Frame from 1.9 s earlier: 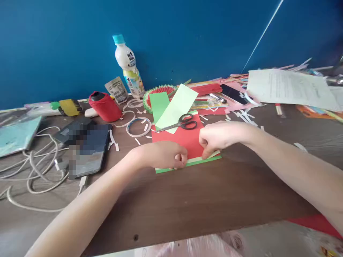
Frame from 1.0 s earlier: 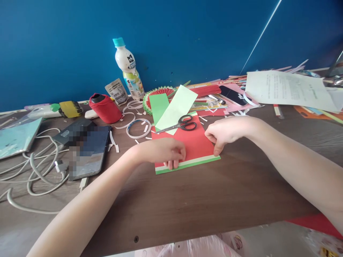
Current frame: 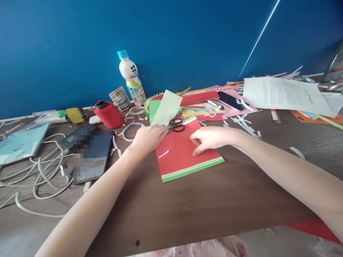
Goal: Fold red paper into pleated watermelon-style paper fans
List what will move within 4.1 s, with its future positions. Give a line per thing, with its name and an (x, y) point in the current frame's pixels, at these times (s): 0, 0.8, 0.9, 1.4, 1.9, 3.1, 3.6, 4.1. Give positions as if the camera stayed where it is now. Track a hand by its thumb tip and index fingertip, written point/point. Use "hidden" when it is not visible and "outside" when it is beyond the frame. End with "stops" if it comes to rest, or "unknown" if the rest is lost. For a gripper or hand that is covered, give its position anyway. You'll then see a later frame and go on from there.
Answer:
red paper sheet with green edges: (184, 148) (197, 149) (196, 149) (197, 137) (206, 132) (176, 124) (178, 132) (178, 134)
black-handled scissors: (171, 126) (156, 126) (156, 126) (156, 126) (161, 123) hidden (147, 128) (147, 128)
pale green paper strip: (167, 109) (155, 113) (155, 113) (155, 113) (158, 107) stops
bright green paper strip: (154, 109) (147, 106) stops
left hand: (164, 132)/(167, 130) (197, 155)/(201, 138) (200, 160)/(204, 142) (183, 142)/(184, 129) (164, 123)/(167, 122) (168, 142)/(163, 141) (170, 155)/(163, 158) (170, 157)/(160, 161)
right hand: (192, 156)/(203, 146) (199, 133)/(198, 123) (201, 133)/(195, 122) (199, 119)/(199, 117) (208, 103)/(202, 102) (195, 139)/(198, 137) (203, 147)/(207, 146) (200, 149)/(210, 146)

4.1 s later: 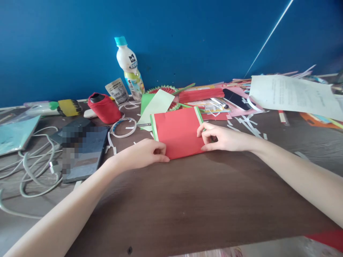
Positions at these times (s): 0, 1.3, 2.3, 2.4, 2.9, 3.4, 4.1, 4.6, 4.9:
left hand: (168, 158)/(157, 161) (166, 155)/(154, 159) (166, 157)/(154, 160) (166, 157)/(154, 160) (166, 157)/(153, 159) (166, 159)/(151, 157) (161, 162)/(150, 158) stops
right hand: (201, 150)/(213, 147) (207, 149)/(217, 147) (207, 150)/(217, 149) (206, 150)/(217, 149) (206, 150)/(218, 149) (206, 151)/(217, 148) (206, 151)/(217, 148) (207, 151)/(217, 148) (209, 151)/(213, 145)

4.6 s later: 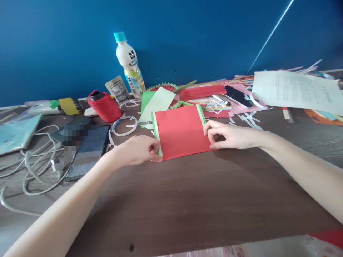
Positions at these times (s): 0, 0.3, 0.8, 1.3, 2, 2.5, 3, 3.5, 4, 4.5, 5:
red paper sheet with green edges: (181, 131) (181, 131) (181, 131) (181, 129) (173, 125) stops
left hand: (161, 160)/(150, 156) (161, 160)/(148, 156) (161, 160)/(149, 155) (184, 163)/(191, 151) (186, 170)/(184, 145) (188, 168)/(179, 147) (187, 168)/(181, 145) (188, 169)/(180, 146) (187, 169)/(179, 147) (179, 162)/(179, 146) (171, 150)/(168, 152)
right hand: (209, 149)/(219, 145) (211, 149)/(215, 143) (215, 148)/(216, 145) (215, 148)/(214, 145) (200, 148)/(188, 147) (198, 155)/(184, 147) (198, 158)/(181, 148) (203, 151)/(191, 146) (213, 143)/(208, 149) (218, 132)/(208, 139) (201, 144)/(197, 145)

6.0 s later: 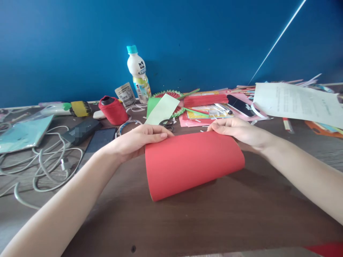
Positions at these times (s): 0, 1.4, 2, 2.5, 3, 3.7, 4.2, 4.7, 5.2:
red paper sheet with green edges: (192, 163) (195, 191) (195, 191) (195, 191) (195, 191) (190, 185) (187, 184) stops
left hand: (170, 136)/(174, 139) (175, 151)/(177, 155) (171, 153)/(177, 155) (176, 154)/(183, 153) (177, 155)/(180, 155) (174, 152)/(178, 150) (172, 150)/(177, 150) stops
right hand: (210, 126)/(208, 134) (198, 148)/(194, 153) (207, 147)/(190, 152) (208, 148)/(189, 153) (205, 149)/(190, 153) (210, 146)/(197, 151) (209, 145)/(196, 151) unknown

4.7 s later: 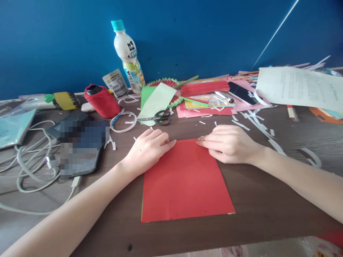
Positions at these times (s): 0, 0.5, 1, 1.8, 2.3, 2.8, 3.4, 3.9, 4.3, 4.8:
red paper sheet with green edges: (185, 178) (184, 179) (191, 176) (206, 176) (210, 177) (213, 176) stops
left hand: (168, 143)/(174, 142) (166, 143)/(174, 141) (165, 142)/(176, 140) (170, 142)/(175, 143) (168, 143)/(173, 145) (168, 147)/(173, 149) (167, 148)/(171, 152) (166, 149)/(171, 152) (172, 155)/(169, 156) (171, 152)/(177, 147)

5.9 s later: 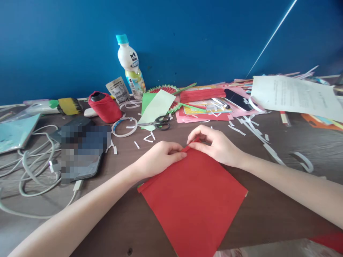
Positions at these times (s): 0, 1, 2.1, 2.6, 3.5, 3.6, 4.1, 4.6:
red paper sheet with green edges: (195, 196) (193, 194) (198, 202) (193, 182) (196, 122) (190, 118) (176, 127) (177, 127)
left hand: (188, 152)/(187, 159) (186, 148)/(187, 160) (190, 154)/(191, 164) (178, 146)/(175, 154) (155, 127)/(161, 123) (160, 132)/(164, 130) (171, 149)/(169, 152) (171, 150)/(170, 153)
right hand: (192, 143)/(192, 142) (195, 136)/(191, 147) (192, 144)/(199, 154) (201, 127)/(206, 137) (236, 118)/(227, 124) (230, 122)/(219, 126) (197, 146)/(192, 146) (195, 148)/(190, 151)

